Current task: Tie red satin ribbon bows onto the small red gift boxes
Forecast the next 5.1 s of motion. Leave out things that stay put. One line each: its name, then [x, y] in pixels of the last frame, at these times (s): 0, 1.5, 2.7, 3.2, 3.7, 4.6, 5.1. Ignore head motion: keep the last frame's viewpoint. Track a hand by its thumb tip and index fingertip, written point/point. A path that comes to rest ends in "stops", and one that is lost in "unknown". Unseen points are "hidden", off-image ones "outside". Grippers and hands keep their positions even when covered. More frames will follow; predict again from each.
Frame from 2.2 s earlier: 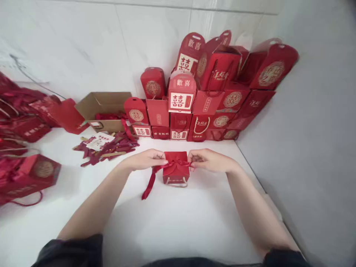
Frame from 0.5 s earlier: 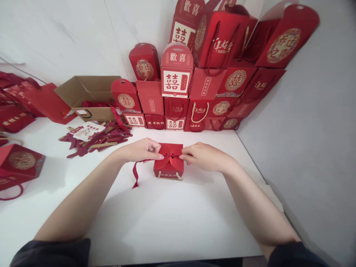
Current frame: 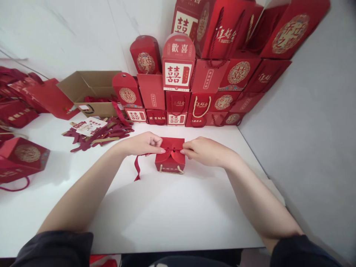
red satin ribbon: [169, 151] [174, 145] [174, 141] [173, 145] [171, 145] [168, 144] [167, 146]
left hand: [166, 153]/[152, 150] [170, 144]/[172, 146] [170, 141]/[171, 143] [172, 146]/[171, 147] [173, 149]/[173, 146] [142, 151]/[141, 149] [154, 152]/[151, 153]
right hand: [182, 152]/[191, 160] [188, 144]/[190, 151] [184, 140]/[188, 149] [186, 147]/[187, 151] [176, 149]/[169, 145] [195, 158]/[199, 159] [177, 145]/[186, 153]

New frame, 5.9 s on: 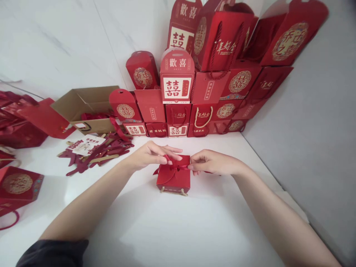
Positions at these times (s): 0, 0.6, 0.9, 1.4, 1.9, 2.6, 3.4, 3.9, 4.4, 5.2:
left hand: [167, 163]/[170, 166] [169, 165]/[169, 163] [175, 165]/[174, 166] [168, 161]/[172, 165] [160, 167]/[157, 168] [150, 181]/[152, 180] [175, 166]/[178, 161] [175, 172]/[177, 168] [177, 167]/[174, 168] [176, 166]/[169, 164]
right hand: [188, 169]/[199, 174] [187, 169]/[198, 174] [187, 169]/[196, 175] [188, 170]/[198, 175] [190, 169]/[195, 174] [189, 170]/[196, 173] [191, 168]/[197, 171] [178, 166]/[169, 163] [177, 161]/[179, 163] [177, 160]/[182, 165]

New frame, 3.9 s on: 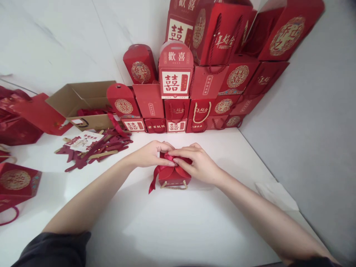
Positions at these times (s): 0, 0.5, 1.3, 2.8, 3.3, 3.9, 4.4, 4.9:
small red gift box with rope handles: [174, 170] [174, 170] [174, 169] [175, 169] [175, 169] [175, 169] [165, 166] [165, 169]
left hand: [175, 165]/[176, 162] [176, 161]/[173, 162] [175, 160]/[168, 157] [174, 158]/[168, 158] [174, 158]/[169, 158] [173, 168]/[173, 156] [149, 159]/[152, 153] [148, 165]/[144, 164]
right hand: [177, 160]/[168, 157] [175, 155]/[178, 157] [176, 154]/[180, 158] [176, 158]/[183, 159] [175, 158]/[177, 158] [184, 158]/[178, 161] [192, 156]/[191, 160] [202, 175]/[202, 169]

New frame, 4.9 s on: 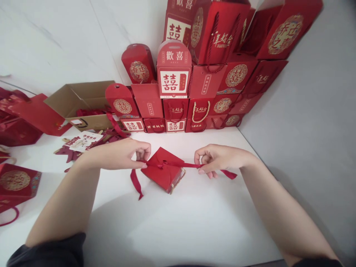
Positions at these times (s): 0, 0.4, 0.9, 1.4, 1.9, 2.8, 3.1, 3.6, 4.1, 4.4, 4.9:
small red gift box with rope handles: [164, 169] [164, 169] [174, 175] [170, 175] [171, 170] stops
red satin ribbon: [166, 165] [165, 163] [174, 171] [172, 170] [171, 164] [177, 159] [176, 159] [171, 159] stops
left hand: [147, 165]/[143, 164] [150, 178]/[134, 177] [159, 171]/[149, 176] [160, 171]/[152, 169] [149, 171]/[148, 170] [173, 162]/[175, 159] [173, 164]/[176, 155] [174, 166]/[179, 157] [175, 161]/[177, 159] [176, 163]/[169, 156] [174, 163]/[165, 159]
right hand: [200, 174]/[201, 169] [180, 158]/[186, 168] [200, 176]/[202, 180] [188, 174]/[195, 177] [190, 167]/[196, 171] [189, 164]/[196, 167] [187, 163]/[186, 166] [181, 163]/[167, 158] [179, 166]/[171, 158] [177, 153]/[178, 158] [175, 161]/[176, 158]

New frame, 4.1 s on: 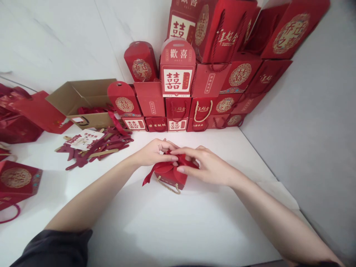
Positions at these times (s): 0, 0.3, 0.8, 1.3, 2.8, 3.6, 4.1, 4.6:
left hand: [178, 160]/[179, 158] [178, 161]/[172, 154] [176, 162]/[168, 157] [176, 159]/[171, 159] [171, 161]/[176, 162] [170, 161]/[173, 163] [172, 162]/[176, 163] [174, 165]/[160, 164]
right hand: [182, 164]/[173, 156] [180, 152]/[180, 157] [177, 160]/[178, 157] [178, 161]/[179, 160] [177, 157]/[175, 158] [180, 159]/[177, 160] [181, 155]/[177, 158] [178, 159]/[179, 161]

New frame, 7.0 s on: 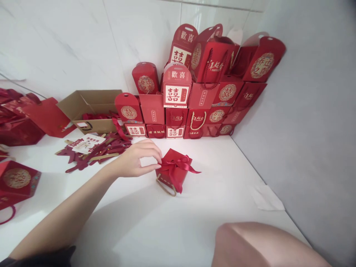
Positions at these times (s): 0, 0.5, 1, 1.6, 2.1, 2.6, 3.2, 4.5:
left hand: [158, 165]/[161, 164] [157, 159]/[159, 160] [169, 162]/[158, 167] [171, 162]/[156, 168] [177, 175]/[158, 171] [176, 175]/[157, 172] [172, 177]/[158, 171] [170, 175]/[160, 171]

